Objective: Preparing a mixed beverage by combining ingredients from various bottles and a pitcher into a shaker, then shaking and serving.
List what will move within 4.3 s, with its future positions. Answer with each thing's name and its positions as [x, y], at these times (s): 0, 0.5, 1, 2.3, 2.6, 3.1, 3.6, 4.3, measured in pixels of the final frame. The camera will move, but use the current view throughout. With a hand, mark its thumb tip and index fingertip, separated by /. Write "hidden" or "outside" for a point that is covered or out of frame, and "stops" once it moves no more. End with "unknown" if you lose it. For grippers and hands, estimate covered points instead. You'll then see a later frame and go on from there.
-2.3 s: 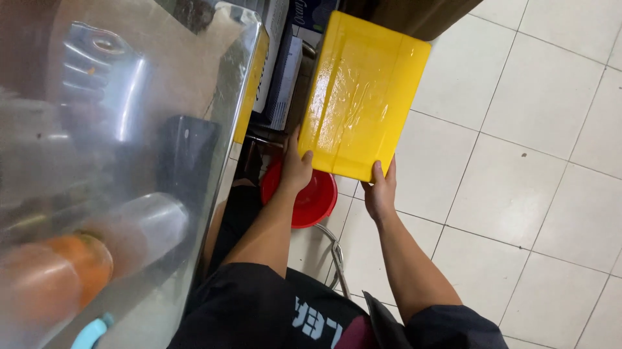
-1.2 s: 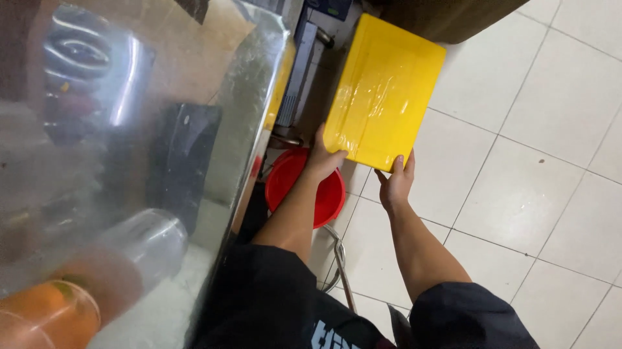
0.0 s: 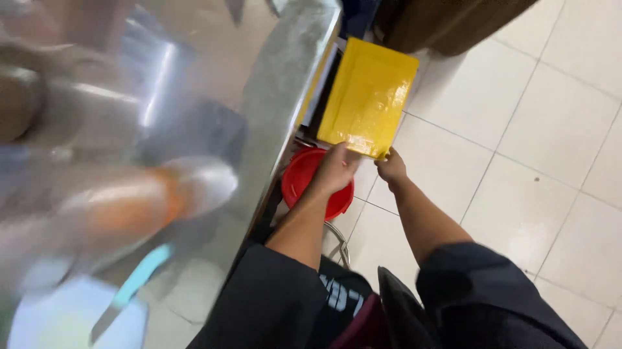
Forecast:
yellow plastic box lid: [368, 97] [348, 137] stops
clear shaker body with measuring marks: [92, 215] [92, 215] [2, 251] outside outside outside outside outside
left hand: [356, 161]/[347, 143] [301, 309]/[309, 291] outside outside outside outside outside outside
right hand: [371, 159]/[389, 146] [323, 167]/[320, 147] [13, 326]/outside outside outside outside outside outside

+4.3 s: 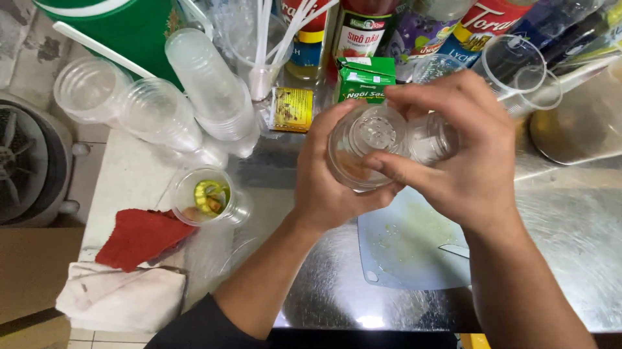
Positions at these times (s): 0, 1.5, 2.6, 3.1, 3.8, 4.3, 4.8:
clear shaker body with measuring marks: [352, 160] [345, 162] [338, 163] [446, 217] [511, 243] [560, 288] [603, 295]
clear shaker strainer lid: [373, 136] [370, 138] [343, 140] [535, 231] [608, 259] outside outside
small clear shaker cap: [431, 139] [421, 140] hidden [579, 244] outside outside outside
left hand: [397, 185]/[350, 108] [389, 194]/[350, 107] [379, 179]/[344, 107] [430, 250]/[390, 195] [523, 289]/[458, 231] outside/[526, 297] outside/[578, 297]
right hand: [365, 156]/[391, 97] [368, 143]/[385, 113] [325, 150]/[346, 102] [537, 200]/[567, 206] [600, 285]/outside outside outside

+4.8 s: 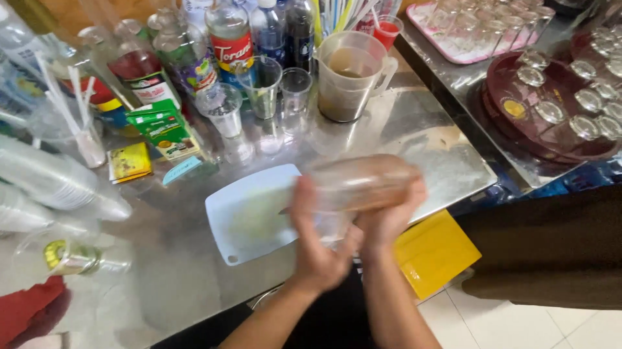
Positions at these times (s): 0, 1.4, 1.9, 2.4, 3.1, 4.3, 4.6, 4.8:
clear shaker body with measuring marks: [348, 185] [355, 175] [354, 160] [349, 147] [351, 143] [358, 138] [386, 142] [335, 143]
clear shaker strainer lid: [397, 178] [409, 162] [399, 144] [402, 132] [401, 132] [417, 138] [436, 140] [390, 138]
small clear shaker cap: [415, 178] [428, 159] [415, 139] [422, 129] [418, 128] [440, 136] [452, 140] [408, 137]
left hand: [350, 228]/[304, 190] [353, 218]/[305, 182] [354, 186]/[323, 157] [342, 161]/[304, 137] [315, 153]/[296, 138] [339, 155]/[308, 132] [371, 168]/[343, 133] [349, 166]/[301, 145]
right hand: [387, 180]/[391, 173] [422, 171]/[420, 158] [420, 151]/[406, 137] [412, 137]/[423, 127] [415, 138]/[418, 128] [430, 152]/[442, 135] [436, 154]/[444, 146] [399, 153]/[414, 140]

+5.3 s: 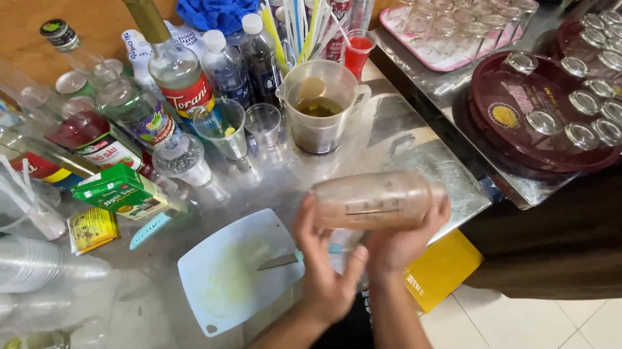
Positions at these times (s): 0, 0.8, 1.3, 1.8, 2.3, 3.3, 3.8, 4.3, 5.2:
clear shaker body with measuring marks: [360, 202] [375, 208] [297, 196] [358, 190] [305, 184] [320, 175] [331, 184] [338, 179] [326, 184]
clear shaker strainer lid: [418, 198] [437, 208] [353, 186] [416, 176] [366, 174] [379, 175] [387, 167] [395, 171] [384, 167]
small clear shaker cap: [438, 198] [459, 209] [374, 183] [435, 171] [389, 175] [402, 176] [407, 162] [417, 171] [405, 162]
left hand: [353, 245]/[304, 201] [361, 247]/[324, 207] [315, 225]/[259, 208] [353, 241]/[303, 196] [313, 213]/[264, 186] [325, 212]/[272, 174] [347, 240]/[286, 196] [337, 234]/[274, 185] [332, 245]/[272, 197]
right hand: [421, 201]/[430, 191] [438, 219]/[442, 209] [373, 202]/[393, 186] [425, 182]/[426, 168] [372, 192]/[401, 176] [386, 188]/[409, 176] [401, 182]/[407, 164] [403, 188]/[428, 166] [391, 172]/[408, 159]

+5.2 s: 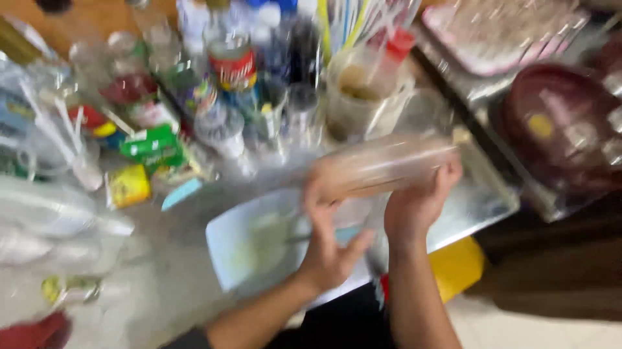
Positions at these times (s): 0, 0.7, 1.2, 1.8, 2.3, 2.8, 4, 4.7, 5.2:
clear shaker body with measuring marks: [364, 168] [330, 175] [320, 178] [334, 151] [328, 137] [325, 143] [280, 161] stops
clear shaker strainer lid: [426, 157] [385, 170] [377, 166] [391, 127] [329, 120] [328, 125] hidden hidden [310, 119]
small clear shaker cap: [449, 154] [411, 171] [400, 163] [421, 115] [405, 89] [385, 59] hidden hidden hidden
left hand: [366, 226]/[311, 173] [336, 219]/[280, 173] [331, 223]/[265, 191] [318, 185]/[280, 146] [350, 159]/[323, 104] [341, 163]/[330, 105] outside outside outside
right hand: [430, 163]/[447, 152] [402, 182]/[422, 168] [400, 174]/[406, 159] [394, 124]/[420, 95] [300, 133]/[330, 96] [361, 91]/[383, 35] unknown

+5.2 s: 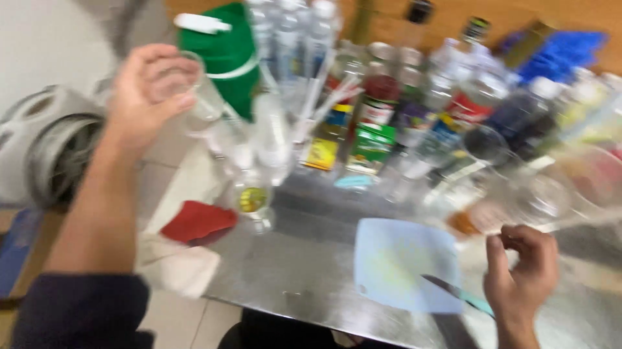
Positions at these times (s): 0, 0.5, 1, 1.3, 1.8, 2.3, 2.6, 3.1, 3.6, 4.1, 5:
clear shaker body with measuring marks: [496, 211] [507, 217] [618, 229] outside outside outside outside outside outside [614, 222] outside
clear shaker strainer lid: [540, 197] [540, 199] [601, 195] [600, 198] outside outside outside [602, 247] [555, 250] [553, 254] [571, 254]
small clear plastic cup: [190, 89] [427, 158] [499, 199] [534, 209] [573, 222] [558, 239] [561, 244] [532, 244] [521, 258] [514, 263] [524, 250]
left hand: [193, 101]/[174, 56] [427, 181]/[428, 115] [508, 219]/[504, 157] [543, 234]/[541, 180] [579, 251]/[575, 195] [565, 265]/[570, 212] [569, 271]/[576, 218] [533, 269]/[543, 225] [540, 279]/[546, 210] [570, 271]/[561, 213] [517, 276]/[539, 212]
right hand: [497, 237]/[508, 237] [478, 216]/[563, 208] [563, 252]/outside outside outside outside outside outside outside/[576, 230] outside/[611, 225] [618, 249]/outside

